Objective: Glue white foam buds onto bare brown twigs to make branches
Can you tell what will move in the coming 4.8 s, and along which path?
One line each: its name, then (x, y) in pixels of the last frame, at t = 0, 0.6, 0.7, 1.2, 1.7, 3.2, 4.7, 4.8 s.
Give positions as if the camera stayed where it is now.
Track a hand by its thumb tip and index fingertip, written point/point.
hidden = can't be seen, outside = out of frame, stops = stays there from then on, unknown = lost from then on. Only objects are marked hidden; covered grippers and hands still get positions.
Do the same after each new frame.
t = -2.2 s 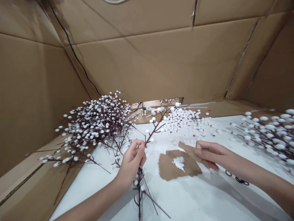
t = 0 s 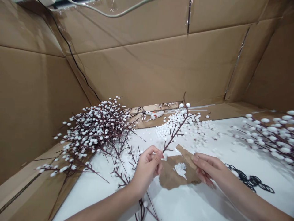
brown twig with a few white buds: (177, 131) (176, 130) (180, 133) (186, 137) (183, 136) (176, 132) (186, 135) (185, 135)
small cardboard strip glue spreader: (187, 155) (198, 142) (199, 140) (202, 141) (199, 144) (206, 139) (206, 148) (207, 148)
left hand: (164, 149)/(161, 160) (162, 148)/(162, 161) (164, 149)/(163, 163) (171, 154)/(164, 166) (168, 152)/(162, 164) (166, 148)/(163, 161) (168, 153)/(164, 162) (169, 153)/(164, 163)
right hand: (189, 155)/(198, 173) (199, 142)/(208, 158) (201, 139)/(209, 155) (203, 139)/(209, 154) (200, 142)/(209, 157) (208, 139)/(219, 153) (209, 148)/(221, 162) (209, 148)/(222, 163)

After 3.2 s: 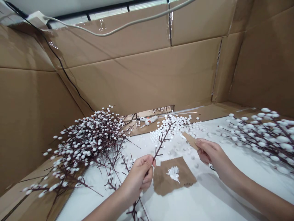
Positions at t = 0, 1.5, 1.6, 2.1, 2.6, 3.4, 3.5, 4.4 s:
brown twig with a few white buds: (164, 137) (174, 139) (173, 139) (175, 139) (174, 139) (173, 137) (173, 137) (169, 137)
small cardboard strip glue spreader: (192, 141) (191, 150) (191, 150) (192, 149) (192, 148) (191, 148) (191, 148) (206, 133)
left hand: (155, 154)/(154, 167) (157, 158)/(156, 168) (158, 158)/(156, 169) (159, 158)/(157, 169) (159, 159)/(156, 168) (156, 158)/(155, 168) (156, 157)/(155, 168) (152, 156)/(152, 166)
right hand: (194, 141)/(204, 153) (194, 149)/(205, 162) (194, 150)/(206, 162) (195, 148)/(205, 162) (194, 147)/(206, 163) (194, 148)/(206, 165) (194, 147)/(205, 163) (210, 135)/(220, 147)

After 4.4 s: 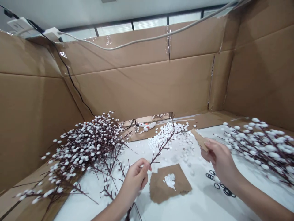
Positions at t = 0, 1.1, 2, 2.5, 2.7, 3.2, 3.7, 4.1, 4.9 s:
brown twig with a few white buds: (166, 143) (171, 145) (174, 157) (174, 158) (175, 157) (168, 147) (143, 150) (139, 160) (138, 163)
small cardboard strip glue spreader: (200, 140) (194, 146) (198, 137) (197, 138) (197, 138) (195, 142) (186, 156) (184, 176) (182, 180)
left hand: (150, 162)/(150, 172) (153, 164)/(151, 172) (154, 165)/(148, 180) (155, 165)/(149, 181) (155, 165)/(149, 181) (150, 161)/(144, 175) (131, 168)/(124, 185) (115, 195)/(110, 218) (117, 193)/(111, 218)
right hand: (204, 142)/(213, 154) (197, 148)/(207, 158) (203, 141)/(212, 151) (201, 143)/(212, 151) (201, 143)/(212, 152) (199, 144)/(208, 152) (187, 157)/(200, 166) (184, 174)/(200, 179) (183, 176)/(196, 187)

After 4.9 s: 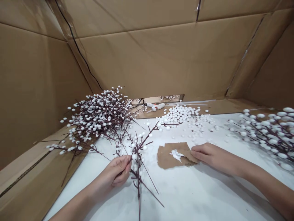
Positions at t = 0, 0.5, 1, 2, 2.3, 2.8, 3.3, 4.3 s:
brown twig with a few white buds: (148, 135) (149, 135) (148, 134) (142, 131) (141, 130) (140, 130) (142, 132) (145, 135)
handful of white foam buds: hidden hidden hidden (182, 117) (183, 117) (194, 109) (202, 120) (207, 114)
left hand: (130, 156)/(125, 173) (130, 157)/(125, 174) (128, 158)/(125, 174) (125, 154)/(126, 167) (125, 153)/(126, 165) (125, 153)/(126, 165) (124, 155)/(128, 166) (128, 158)/(130, 170)
right hand: (192, 152)/(203, 162) (192, 153)/(205, 161) (196, 140)/(204, 148) (180, 120)/(179, 118) (179, 119)/(178, 118) (192, 107)/(190, 108) (197, 113)/(198, 113) (209, 107)/(203, 116)

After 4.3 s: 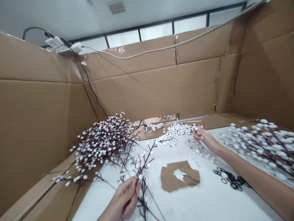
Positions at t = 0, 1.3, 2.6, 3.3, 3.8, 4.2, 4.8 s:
brown twig with a few white buds: (148, 157) (204, 163) (201, 161) (204, 165) stops
handful of white foam buds: (198, 131) (185, 158) (183, 158) (179, 161) hidden hidden hidden
left hand: (135, 180)/(136, 194) (172, 171)/(176, 185) (171, 170)/(175, 181) (173, 173)/(179, 181) (172, 172)/(179, 181) (173, 171)/(183, 184) (175, 172)/(182, 189)
right hand: (198, 126)/(195, 133) (174, 161)/(170, 161) (173, 162)/(172, 161) (172, 164)/(169, 163) (172, 165)/(169, 164) (173, 168)/(168, 166) (172, 173)/(170, 169)

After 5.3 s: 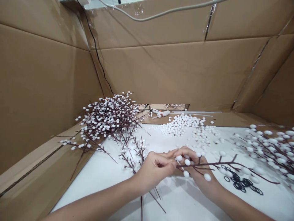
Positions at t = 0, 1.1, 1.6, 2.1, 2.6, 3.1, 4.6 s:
brown twig with a few white buds: (218, 164) (222, 169) (222, 170) (217, 164) (219, 167) (214, 163) hidden
left hand: (184, 162)/(195, 183) (183, 166)/(189, 179) (182, 167)/(184, 186) (181, 164)/(184, 176) (182, 167)/(184, 179) (181, 165)/(184, 179) (179, 167)/(177, 144)
right hand: (178, 162)/(174, 158) (179, 161)/(179, 162) (182, 162)/(181, 166) (183, 164)/(177, 160) (179, 161)/(176, 163) (179, 161)/(178, 165) unknown

